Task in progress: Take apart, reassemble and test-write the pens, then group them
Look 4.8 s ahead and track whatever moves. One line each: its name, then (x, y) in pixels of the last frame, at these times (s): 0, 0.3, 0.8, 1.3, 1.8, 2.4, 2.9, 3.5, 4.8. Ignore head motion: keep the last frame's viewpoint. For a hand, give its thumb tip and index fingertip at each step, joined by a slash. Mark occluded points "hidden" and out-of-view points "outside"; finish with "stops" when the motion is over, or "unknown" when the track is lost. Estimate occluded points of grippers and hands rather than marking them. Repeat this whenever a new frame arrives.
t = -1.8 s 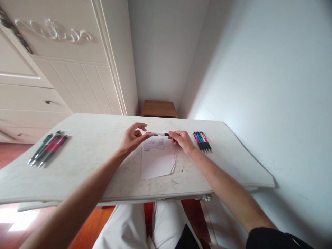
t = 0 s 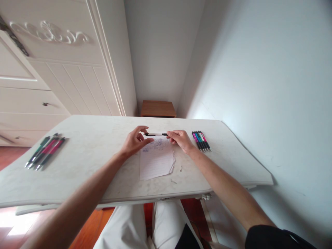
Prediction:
white pen barrel with black clip: (154, 134) (153, 135) (153, 134) (149, 133) (148, 131) (147, 135) (146, 136) (145, 132) (146, 138)
black pen grip section: (165, 134) (165, 135) (165, 134) (164, 133) (171, 129) (172, 132) (173, 133) stops
left hand: (153, 138)/(149, 130) (149, 133)/(148, 140) (152, 137)/(149, 134) (145, 130)/(144, 137) (143, 131)/(145, 130) (144, 134)/(147, 133) (143, 133)/(146, 134) (141, 132)/(143, 131) (147, 138)/(149, 139)
right hand: (167, 132)/(167, 139) (166, 132)/(167, 140) (167, 132)/(168, 140) (166, 135)/(167, 135) (172, 132)/(173, 129) (174, 134)/(174, 131) (175, 134)/(175, 133) (178, 134)/(177, 133) (171, 136)/(169, 136)

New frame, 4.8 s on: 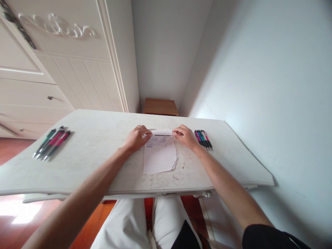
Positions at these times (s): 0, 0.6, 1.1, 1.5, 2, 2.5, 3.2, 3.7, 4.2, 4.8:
left hand: (151, 135)/(152, 136) (156, 135)/(156, 137) (154, 134)/(154, 136) (144, 127)/(145, 129) (136, 126)/(137, 131) (141, 127)/(142, 128) (142, 130)/(144, 131) (144, 128)/(147, 129) (150, 134)/(151, 134) (152, 136)/(152, 136)
right hand: (174, 133)/(172, 133) (168, 135)/(168, 136) (178, 133)/(177, 134) (188, 123)/(186, 126) (189, 128)/(189, 132) (185, 129)/(186, 133) (169, 137)/(167, 137) (165, 136)/(164, 137) stops

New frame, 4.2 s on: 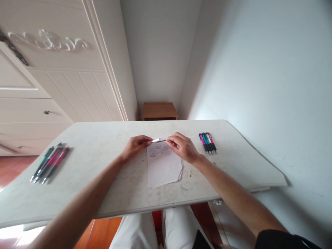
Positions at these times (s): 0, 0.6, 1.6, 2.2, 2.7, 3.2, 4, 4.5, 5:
white pen barrel with black clip: (153, 141) (156, 144) (147, 132) (150, 137) (150, 140) (148, 140) (147, 141) (148, 141) (151, 142)
left hand: (153, 143)/(153, 142) (155, 145)/(155, 144) (146, 135)/(147, 135) (151, 139)/(151, 138) (148, 140)/(150, 140) (144, 139)/(147, 140) (142, 140)/(146, 141) (142, 140)/(145, 140) (148, 142)/(151, 142)
right hand: (168, 142)/(166, 143) (167, 143)/(165, 144) (177, 135)/(173, 130) (173, 139)/(170, 138) (173, 140)/(170, 142) (173, 139)/(171, 140) (170, 138)/(169, 140) stops

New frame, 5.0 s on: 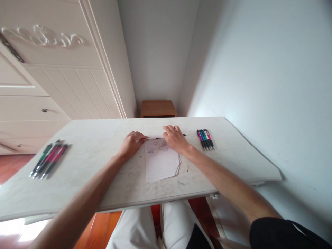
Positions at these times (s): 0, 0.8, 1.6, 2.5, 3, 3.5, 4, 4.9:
black pen grip section: (184, 135) (184, 135) (184, 135) (182, 135) (182, 135) (178, 135) stops
thin pen ink refill: (160, 138) (154, 121) (156, 127) (163, 135) (163, 135) (163, 136) (164, 138) (165, 139)
right hand: (166, 135)/(165, 137) (180, 121)/(177, 120) (177, 127)/(175, 128) (179, 137)/(176, 137) (180, 138)/(177, 138) (180, 140)/(179, 141) (175, 137)/(174, 138) (175, 137)/(174, 139)

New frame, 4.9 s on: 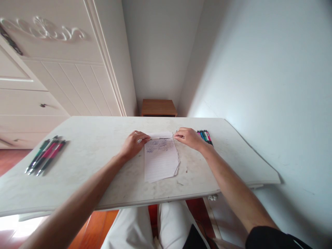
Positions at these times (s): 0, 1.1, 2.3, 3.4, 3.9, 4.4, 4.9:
black pen grip section: (179, 136) (177, 139) (172, 141) (179, 135) (176, 134) (173, 136) (172, 137)
right hand: (175, 137)/(174, 139) (174, 140)/(174, 143) (168, 142)/(168, 144) (183, 134)/(182, 133) (179, 136)/(179, 136) (176, 138)/(174, 137) (175, 138)/(172, 138)

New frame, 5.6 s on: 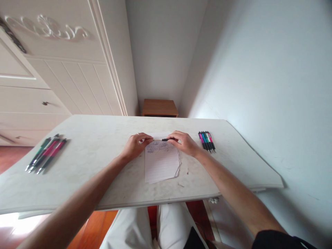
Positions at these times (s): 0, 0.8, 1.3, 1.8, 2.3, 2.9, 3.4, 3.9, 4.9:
left hand: (152, 139)/(154, 140) (153, 140)/(154, 140) (153, 139)/(153, 140) (154, 140)/(154, 137) (154, 140)/(153, 139) (155, 142)/(155, 143) (154, 145)/(158, 146) (156, 140)/(153, 131) (154, 140)/(156, 145)

